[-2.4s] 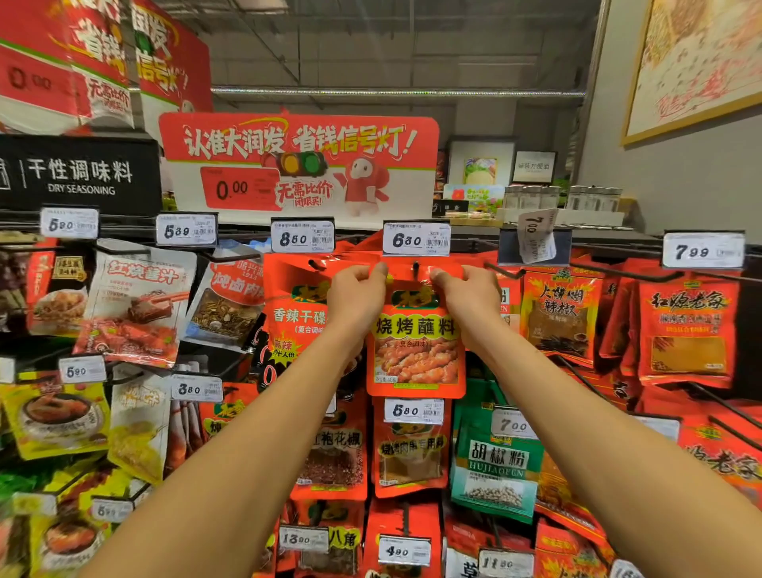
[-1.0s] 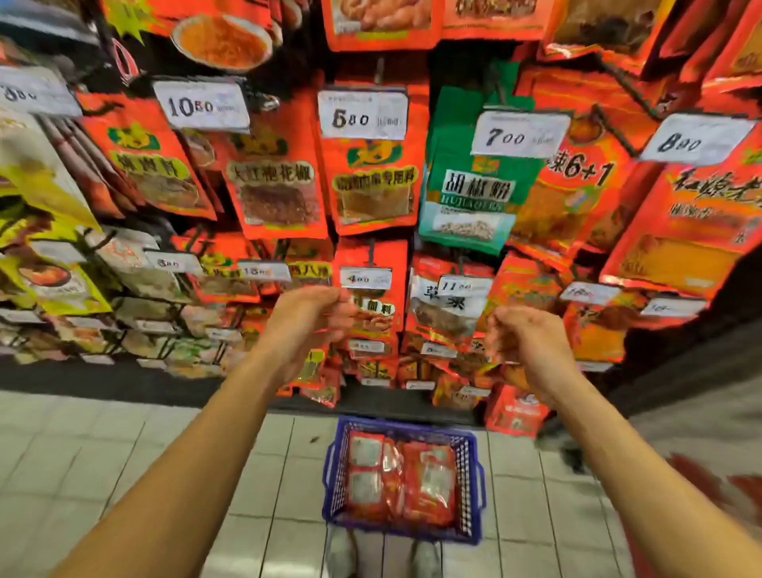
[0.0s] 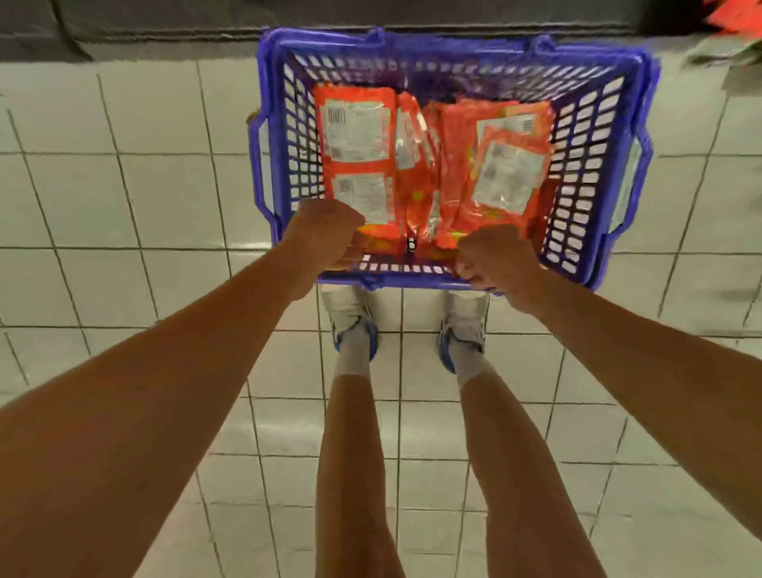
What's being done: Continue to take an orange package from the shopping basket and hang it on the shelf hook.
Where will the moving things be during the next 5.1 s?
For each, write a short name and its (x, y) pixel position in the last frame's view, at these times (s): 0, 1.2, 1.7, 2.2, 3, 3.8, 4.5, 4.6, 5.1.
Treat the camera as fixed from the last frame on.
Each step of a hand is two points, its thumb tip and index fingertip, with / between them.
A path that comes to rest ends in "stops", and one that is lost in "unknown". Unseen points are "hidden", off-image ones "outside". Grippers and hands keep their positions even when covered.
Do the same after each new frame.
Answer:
orange barbecue seasoning packet: hidden (421, 220) (435, 133) hidden hidden hidden hidden hidden hidden
orange barbecue seasoning packet: (363, 209) (415, 206) (418, 118) hidden hidden hidden hidden hidden hidden
left hand: (359, 220)/(362, 222) (361, 248)/(377, 191) (396, 154)/(390, 114) unknown
right hand: (466, 246)/(464, 253) (435, 215)/(441, 209) (537, 56)/(501, 97) unknown

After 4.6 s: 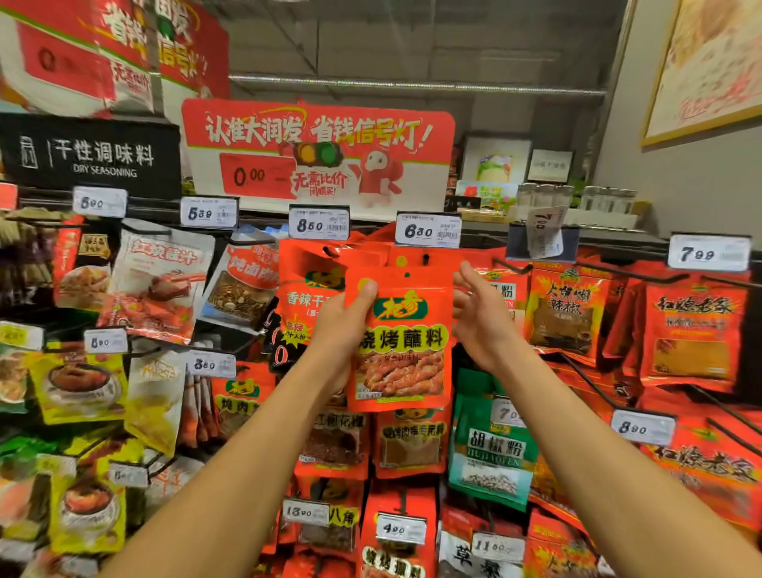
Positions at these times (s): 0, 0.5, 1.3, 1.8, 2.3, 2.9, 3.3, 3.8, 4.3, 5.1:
orange barbecue seasoning packet: (399, 338) (421, 318) (430, 292) stops
left hand: (376, 287)/(387, 296) (388, 274)/(392, 275) (375, 310)/(389, 310) (394, 466)/(407, 469) outside outside outside outside outside outside
right hand: (448, 266)/(431, 278) (440, 259)/(440, 271) (475, 292)/(468, 301) (532, 508)/(528, 520) outside outside outside outside outside outside

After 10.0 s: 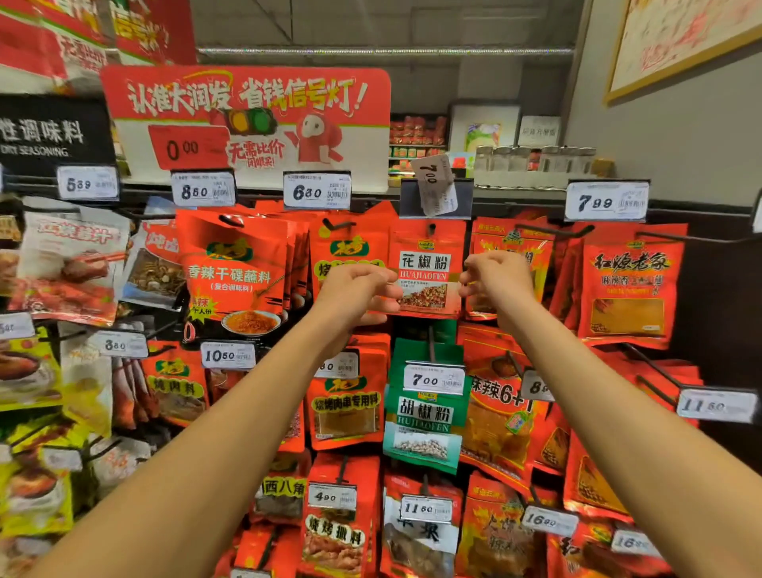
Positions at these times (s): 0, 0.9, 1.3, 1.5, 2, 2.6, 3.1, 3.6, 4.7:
orange barbecue seasoning packet: hidden hidden hidden hidden hidden outside outside outside (405, 417)
orange barbecue seasoning packet: hidden outside outside outside outside outside outside outside (284, 419)
left hand: (383, 277)/(395, 281) outside outside outside outside outside outside outside (263, 383)/(276, 383)
right hand: (471, 261)/(465, 266) outside outside outside outside outside outside outside (427, 366)/(423, 371)

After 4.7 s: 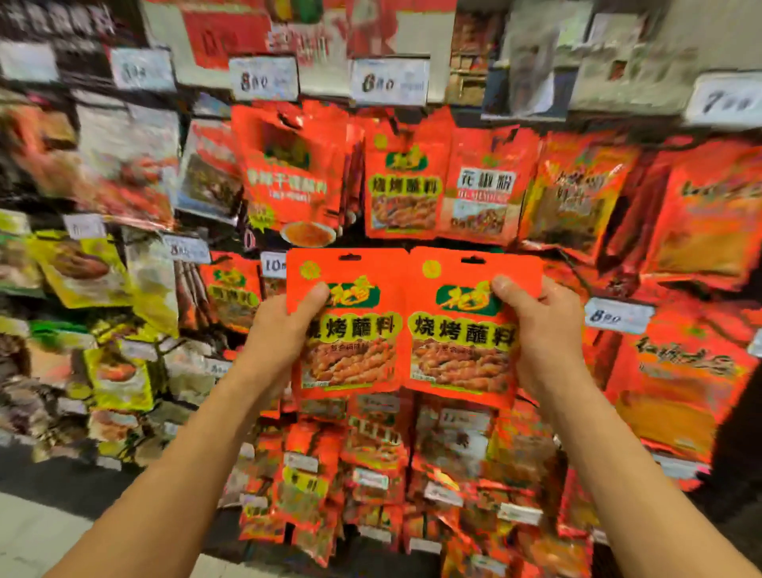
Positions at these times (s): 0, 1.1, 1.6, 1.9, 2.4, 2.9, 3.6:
orange barbecue seasoning packet: (468, 328) (398, 185) (406, 162) (398, 132) hidden hidden hidden
orange barbecue seasoning packet: (348, 322) (319, 230) (325, 232) (357, 220) (390, 193) (382, 190) (387, 172)
left hand: (329, 287)/(339, 289) (297, 180)/(309, 188) (309, 186)/(318, 195) (339, 176)/(347, 175) (365, 135)/(375, 152) (341, 149)/(346, 152) (344, 180)/(357, 183)
right hand: (493, 281)/(490, 285) (419, 134)/(421, 155) (423, 136)/(438, 155) (430, 141)/(430, 155) (412, 119)/(414, 140) (420, 131)/(426, 150) (461, 150)/(459, 160)

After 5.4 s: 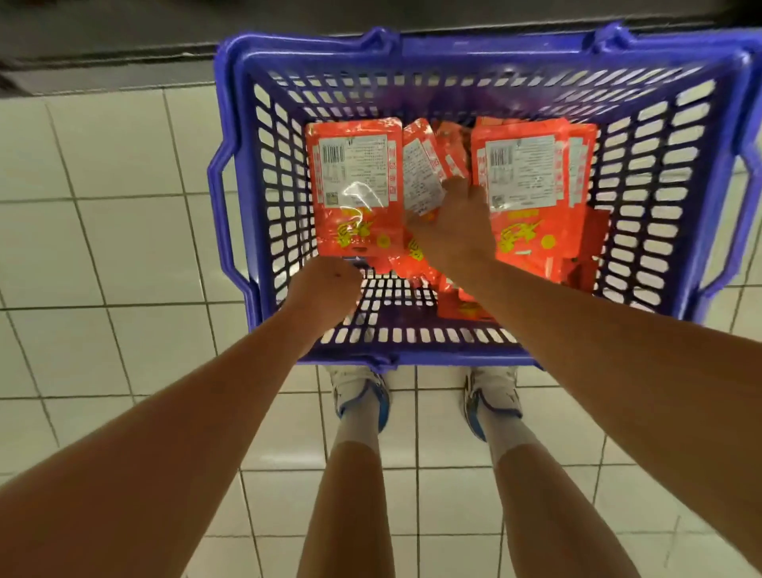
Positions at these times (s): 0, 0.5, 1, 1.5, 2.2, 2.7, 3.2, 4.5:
orange barbecue seasoning packet: hidden (404, 244) (410, 279) (445, 201) hidden hidden hidden hidden
orange barbecue seasoning packet: (356, 188) (384, 184) (411, 216) (447, 195) hidden hidden hidden hidden
left hand: (356, 277)/(362, 294) (344, 283)/(354, 297) (365, 284)/(334, 195) (420, 235)/(425, 202) unknown
right hand: (399, 215)/(437, 197) (420, 200)/(456, 171) (441, 224)/(439, 219) (627, 96)/(573, 172) unknown

